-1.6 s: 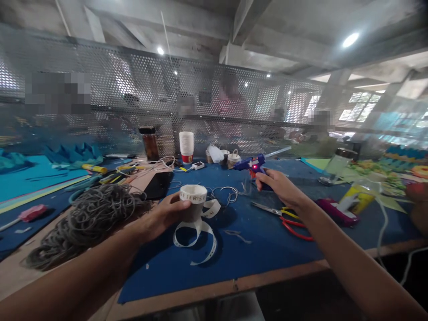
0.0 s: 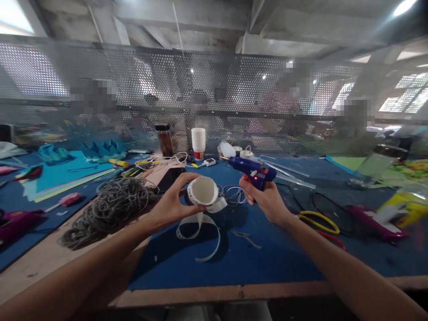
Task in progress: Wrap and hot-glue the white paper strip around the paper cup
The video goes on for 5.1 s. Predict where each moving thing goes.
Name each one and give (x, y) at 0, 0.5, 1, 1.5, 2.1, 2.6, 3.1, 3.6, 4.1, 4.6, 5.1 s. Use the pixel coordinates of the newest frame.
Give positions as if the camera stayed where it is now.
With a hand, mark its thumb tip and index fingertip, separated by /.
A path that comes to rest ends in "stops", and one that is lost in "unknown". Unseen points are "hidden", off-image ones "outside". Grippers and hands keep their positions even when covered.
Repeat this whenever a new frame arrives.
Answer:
paper cup: (201, 193) (193, 188) stops
blue hot glue gun: (254, 170) (247, 188) (240, 194) (238, 193) (238, 194) (238, 194) (239, 194) (238, 195) (238, 195) (238, 194) (242, 192)
left hand: (206, 208)/(203, 180) (200, 200)/(191, 174) stops
right hand: (241, 181)/(241, 183) (234, 197)/(236, 200) (231, 203)/(235, 204) (232, 204)/(235, 204) (231, 204)/(237, 206) (232, 203)/(236, 203) (232, 203)/(235, 203) (231, 205)/(236, 206) (232, 205)/(234, 205) (232, 203)/(235, 204) (233, 201)/(234, 199)

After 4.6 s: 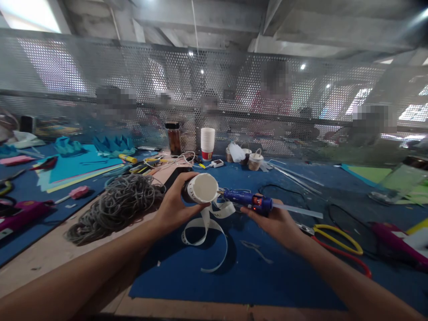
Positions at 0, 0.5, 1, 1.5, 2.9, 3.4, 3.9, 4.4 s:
paper cup: (201, 189) (200, 188) (201, 188) (203, 190) (204, 191) (207, 197) stops
left hand: (207, 201)/(200, 175) (208, 201)/(199, 174) (208, 198)/(199, 175) (209, 200)/(205, 182) (209, 206)/(203, 178) (210, 213)/(209, 184) stops
right hand: (244, 210)/(246, 211) (244, 208)/(245, 206) (245, 211)/(246, 208) (243, 214)/(249, 214) (244, 217)/(247, 216) (245, 218)/(246, 216) (250, 212)/(252, 213) (246, 221)/(248, 219)

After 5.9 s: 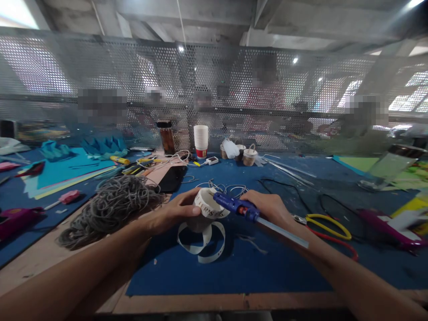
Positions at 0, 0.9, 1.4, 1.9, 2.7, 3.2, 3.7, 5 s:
blue hot glue gun: (237, 207) (237, 206) (237, 207) (237, 206) (236, 206) (237, 206) (243, 194) (245, 192)
left hand: (202, 212)/(217, 197) (202, 212)/(216, 196) (201, 212)/(216, 197) (202, 210)/(216, 195) (202, 209)/(216, 196) (201, 207)/(214, 193) (197, 204)/(213, 192) (191, 206)/(213, 197)
right hand: (242, 211)/(240, 206) (244, 209)/(242, 206) (244, 208)/(244, 206) (245, 208)/(244, 207) (246, 206)/(245, 206) (244, 208)/(246, 208) (239, 202)/(241, 201) (237, 201)/(237, 202)

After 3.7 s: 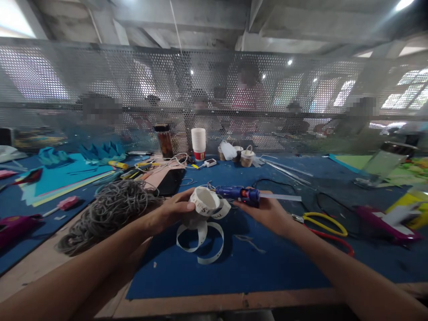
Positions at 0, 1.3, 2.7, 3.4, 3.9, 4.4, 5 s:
blue hot glue gun: (241, 194) (242, 193) (242, 193) (249, 187) (244, 192) (240, 197) (245, 191)
left hand: (196, 206)/(211, 194) (189, 208)/(211, 199) (191, 206)/(210, 193) (193, 210)/(209, 195) (194, 215)/(211, 197) (194, 217)/(209, 197) (197, 219)/(207, 190)
right hand: (237, 203)/(238, 202) (234, 202)/(235, 203) (235, 202)/(237, 205) (238, 196)/(248, 207) (235, 201)/(235, 200) (235, 208)/(234, 204) (237, 199)/(237, 196)

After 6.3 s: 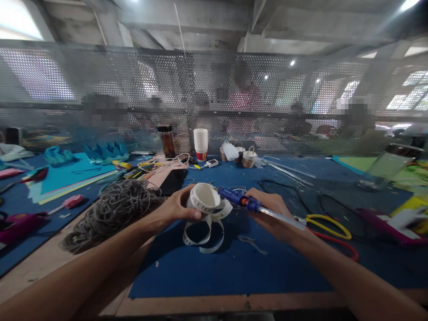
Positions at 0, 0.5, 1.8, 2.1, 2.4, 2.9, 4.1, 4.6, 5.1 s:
blue hot glue gun: (241, 200) (241, 200) (244, 194) (246, 193) (248, 190) (249, 187) (248, 188) stops
left hand: (203, 217)/(209, 189) (203, 216)/(209, 189) (200, 215)/(208, 189) (201, 215)/(209, 189) (199, 215)/(208, 187) (198, 218)/(209, 189) (200, 219)/(210, 189) (198, 223)/(212, 191) (199, 222)/(212, 192)
right hand: (247, 208)/(247, 208) (247, 208)/(248, 208) (238, 202)/(239, 199) (238, 202)/(239, 199) (238, 198)/(248, 211) (238, 195)/(248, 212) (238, 197)/(253, 215) (238, 198)/(244, 209) (238, 199)/(245, 211)

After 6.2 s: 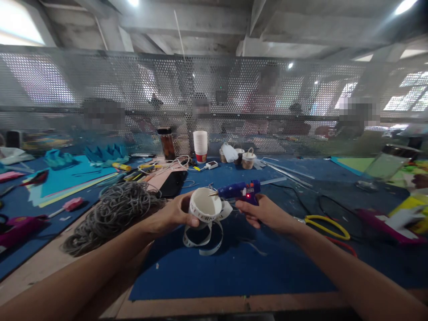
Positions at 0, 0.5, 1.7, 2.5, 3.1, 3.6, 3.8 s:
paper cup: (205, 206) (204, 203) (204, 202) (196, 195) stops
blue hot glue gun: (243, 191) (249, 187) (246, 191) (245, 196) (246, 195) (242, 200) (243, 199)
left hand: (200, 226)/(212, 194) (200, 222)/(211, 194) (203, 223)/(209, 191) (208, 216)/(200, 185) (207, 211)/(200, 185) stops
right hand: (236, 203)/(245, 215) (239, 199)/(244, 208) (238, 202)/(243, 211) (236, 205)/(244, 212) (236, 206)/(239, 207) stops

